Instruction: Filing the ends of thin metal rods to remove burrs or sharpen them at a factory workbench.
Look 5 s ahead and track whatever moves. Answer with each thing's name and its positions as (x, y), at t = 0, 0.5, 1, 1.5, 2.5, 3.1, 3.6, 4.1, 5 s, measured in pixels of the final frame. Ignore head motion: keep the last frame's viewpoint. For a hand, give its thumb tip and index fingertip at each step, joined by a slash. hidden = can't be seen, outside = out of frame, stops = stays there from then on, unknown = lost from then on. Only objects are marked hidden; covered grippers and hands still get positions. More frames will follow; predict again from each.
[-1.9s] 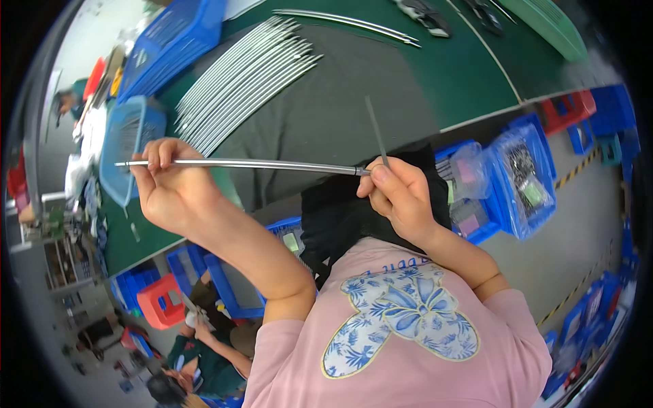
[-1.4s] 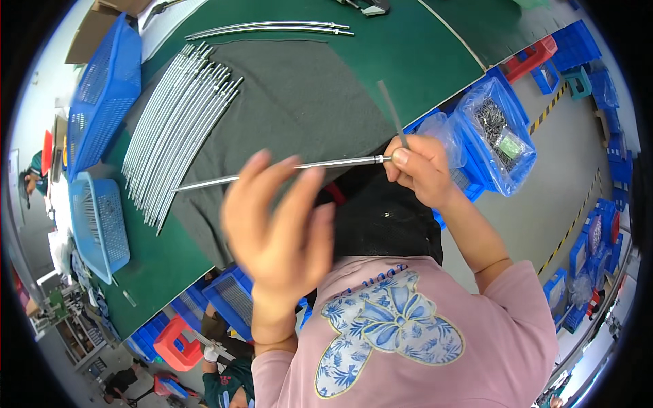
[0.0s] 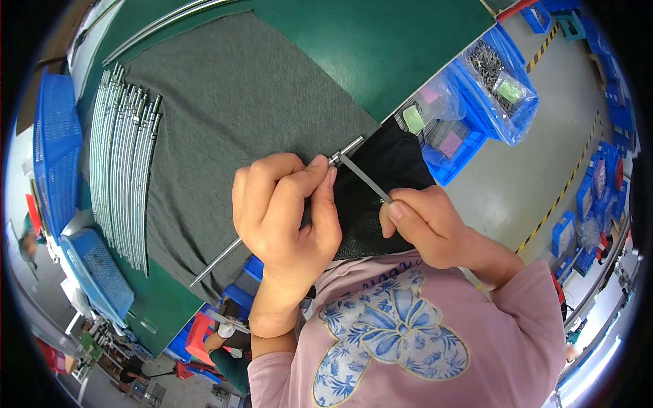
flat metal hand file: (366, 180) (346, 157) (348, 148) (328, 129) (338, 141) (322, 127) (330, 134) (345, 152) (333, 132)
right hand: (390, 211)/(392, 230) (372, 192)/(375, 221) (372, 182)/(371, 208) (357, 167)/(365, 204) (360, 167)/(372, 205) (350, 162)/(363, 200) (355, 170)/(363, 202) (359, 180)/(367, 204) (344, 177)/(345, 195)

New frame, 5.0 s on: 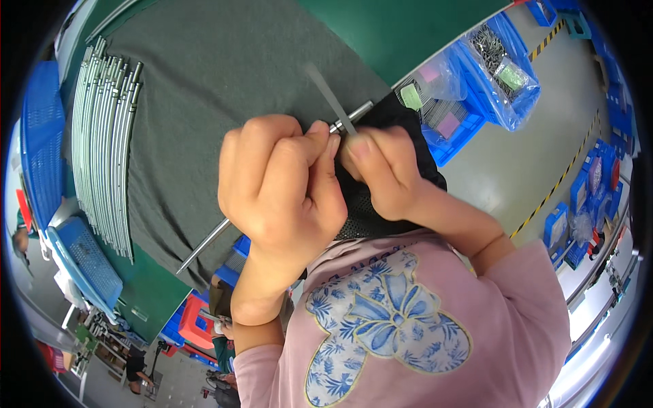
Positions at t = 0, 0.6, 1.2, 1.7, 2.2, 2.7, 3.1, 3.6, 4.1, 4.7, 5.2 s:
flat metal hand file: (333, 100) (352, 116) (361, 128) (339, 103) (331, 91) (337, 98) (356, 123) (331, 92) (324, 87) (334, 101) (319, 88)
right hand: (344, 148)/(344, 169) (375, 152)/(392, 204) (378, 156)/(391, 205) (362, 146)/(375, 190) (346, 142)/(350, 172) (341, 142)/(335, 153) (368, 160)/(374, 187) (359, 131)/(379, 185) (348, 130)/(356, 167) (349, 148)/(351, 168) (351, 129)/(359, 163)

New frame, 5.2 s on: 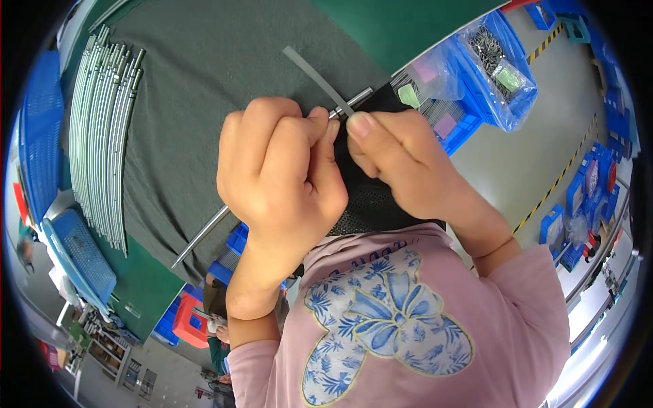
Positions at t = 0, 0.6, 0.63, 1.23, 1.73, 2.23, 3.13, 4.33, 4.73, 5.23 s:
flat metal hand file: (320, 82) (347, 107) (356, 122) (453, 93) (452, 89) (465, 94) (435, 70) (340, 103) (338, 92) (338, 101)
left hand: (322, 122)/(318, 131) (324, 122)/(319, 124) (324, 123)/(319, 126) (319, 127)/(312, 125) (325, 121)/(323, 122) (328, 132)/(327, 138) (327, 138)/(322, 129) (326, 124)/(323, 130) stops
right hand: (351, 122)/(358, 158) (358, 145)/(366, 170) (364, 148)/(371, 171) (365, 119)/(377, 113) (374, 99)/(395, 108) (373, 114)/(382, 90) (360, 115)/(372, 95) (366, 146)/(369, 177) (368, 138)/(372, 172) (360, 143)/(364, 160)

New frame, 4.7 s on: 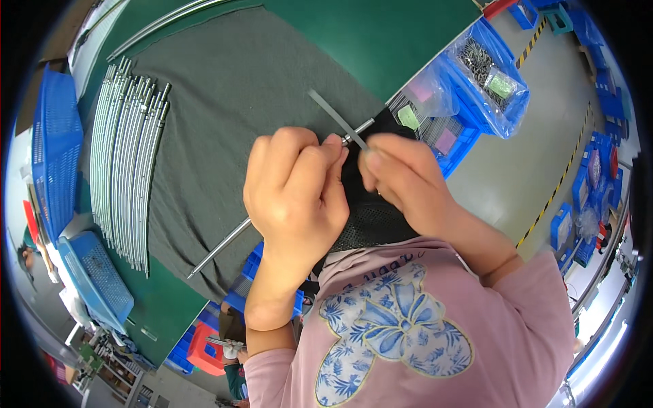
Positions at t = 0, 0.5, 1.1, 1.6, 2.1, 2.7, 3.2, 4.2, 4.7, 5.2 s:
flat metal hand file: (340, 120) (341, 128) (341, 135) (342, 135) (330, 119) (338, 123) (334, 116) (332, 118) (328, 113) (395, 145)
right hand: (370, 159)/(376, 190) (363, 164)/(368, 179) (352, 171)/(357, 178) (353, 171)/(357, 175) (360, 164)/(365, 173) (368, 163)/(377, 192) (355, 158)/(358, 173) (358, 157)/(364, 192) (359, 150)/(368, 194) (401, 170)/(396, 187)

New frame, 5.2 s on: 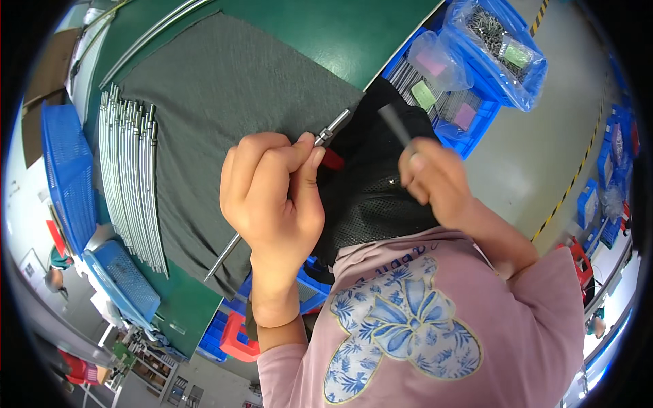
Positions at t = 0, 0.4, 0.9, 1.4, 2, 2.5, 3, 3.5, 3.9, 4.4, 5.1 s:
thin steel rod with collar: (272, 192) (272, 191) (276, 189) (276, 221) (275, 239) (241, 235) (149, 34) (177, 42) (173, 25) stops
flat metal hand file: (398, 128) (436, 87) (440, 67) (458, 111) (480, 132) (424, 71) outside outside outside outside (358, 106)
dark gray cloth: (230, 117) (236, 119) (239, 110) (247, 111) stops
thin steel rod with collar: (156, 194) (156, 194) (156, 194) (156, 194) (156, 194) (156, 194) (156, 194) (179, 191) (181, 200) (238, 219) (262, 196)
left hand: (314, 148)/(304, 153) (314, 147)/(302, 150) (317, 143)/(310, 147) (326, 182)/(314, 184) (330, 199)/(317, 207) (307, 194)/(300, 172) (189, 179)/(173, 174) (190, 175)/(182, 172) (196, 168)/(185, 165) (273, 207)/(264, 181) (320, 137)/(315, 126)
right hand: (405, 155)/(403, 173) (366, 121)/(371, 114) (373, 81)/(392, 86) (366, 157)/(370, 150) (373, 175)/(375, 171) (421, 116)/(415, 134) outside outside outside (394, 19)/(388, 44) (387, 142)/(379, 146)

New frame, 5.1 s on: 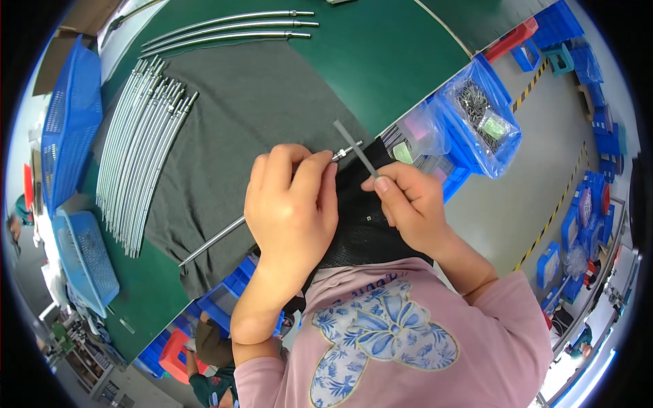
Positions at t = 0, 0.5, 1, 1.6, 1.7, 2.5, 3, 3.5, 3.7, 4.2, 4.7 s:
flat metal hand file: (357, 150) (349, 156) (341, 130) (348, 143) (369, 170) (361, 155) (355, 133) (348, 135) (366, 164) (363, 165) (344, 142)
left hand: (325, 167)/(325, 156) (329, 165)/(330, 157) (334, 164)/(332, 161) (335, 162)/(332, 170) (335, 163)/(332, 171) (330, 163)/(327, 165) (329, 165)/(326, 170) (336, 160)/(331, 169) (335, 164)/(331, 173) (334, 165)/(330, 171) (331, 167)/(328, 166)
right hand: (375, 182)/(367, 185) (369, 190)/(365, 163) (385, 208)/(360, 164) (394, 213)/(366, 170) (400, 224)/(374, 183) (375, 200)/(359, 168) (370, 196)/(353, 162) (396, 210)/(368, 171) (394, 216)/(371, 177) (395, 216)/(370, 177) (381, 204)/(356, 167)

